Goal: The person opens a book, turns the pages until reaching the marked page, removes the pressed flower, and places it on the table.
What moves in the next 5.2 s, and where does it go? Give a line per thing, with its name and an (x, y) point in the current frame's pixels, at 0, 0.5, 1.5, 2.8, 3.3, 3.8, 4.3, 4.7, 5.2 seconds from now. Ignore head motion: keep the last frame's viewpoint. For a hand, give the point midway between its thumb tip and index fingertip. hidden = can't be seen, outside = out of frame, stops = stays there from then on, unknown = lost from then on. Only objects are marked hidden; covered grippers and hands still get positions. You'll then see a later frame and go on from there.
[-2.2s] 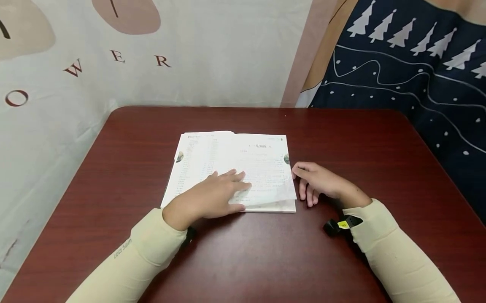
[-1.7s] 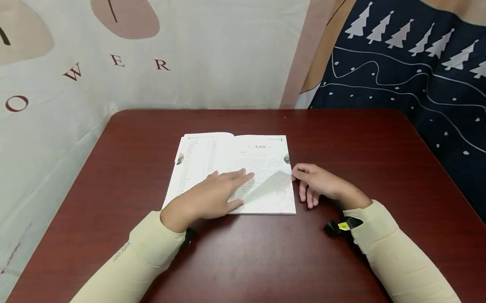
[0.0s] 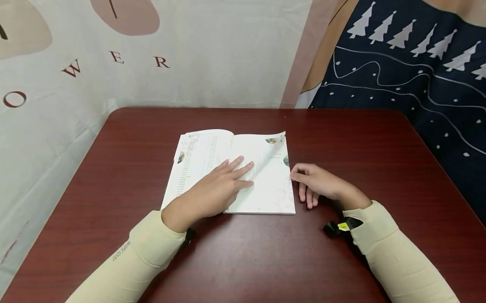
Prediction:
left hand: (237, 187) (234, 185) (234, 181) (234, 183) (235, 186) (234, 185) (242, 195) (243, 199) unknown

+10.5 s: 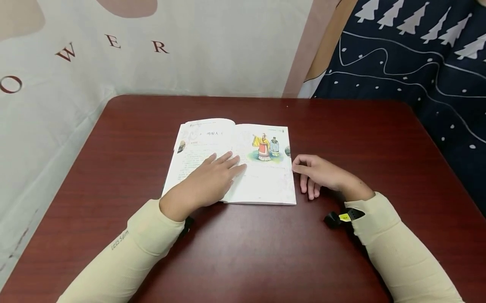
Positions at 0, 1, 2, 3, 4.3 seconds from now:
left hand: (232, 175) (242, 188) (242, 189) unknown

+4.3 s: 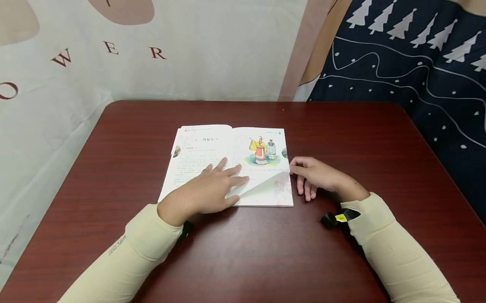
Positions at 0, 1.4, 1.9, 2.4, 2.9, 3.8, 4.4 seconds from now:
left hand: (238, 188) (240, 171) (242, 176) (238, 184) (234, 186) (232, 180) (230, 179)

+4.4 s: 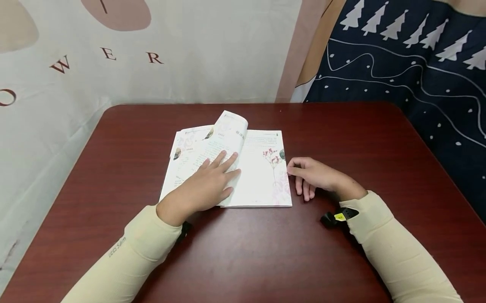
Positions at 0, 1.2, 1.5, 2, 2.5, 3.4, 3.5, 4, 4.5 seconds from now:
right hand: (281, 173) (282, 174) (281, 174) (284, 167) (276, 165) (277, 166) (277, 166) (278, 163) (278, 162)

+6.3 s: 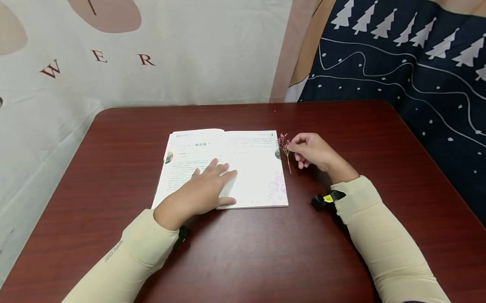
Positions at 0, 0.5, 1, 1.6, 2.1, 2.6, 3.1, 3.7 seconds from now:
right hand: (283, 148) (286, 150) (289, 154) (290, 153) (291, 152) (290, 152) (287, 152) (273, 162)

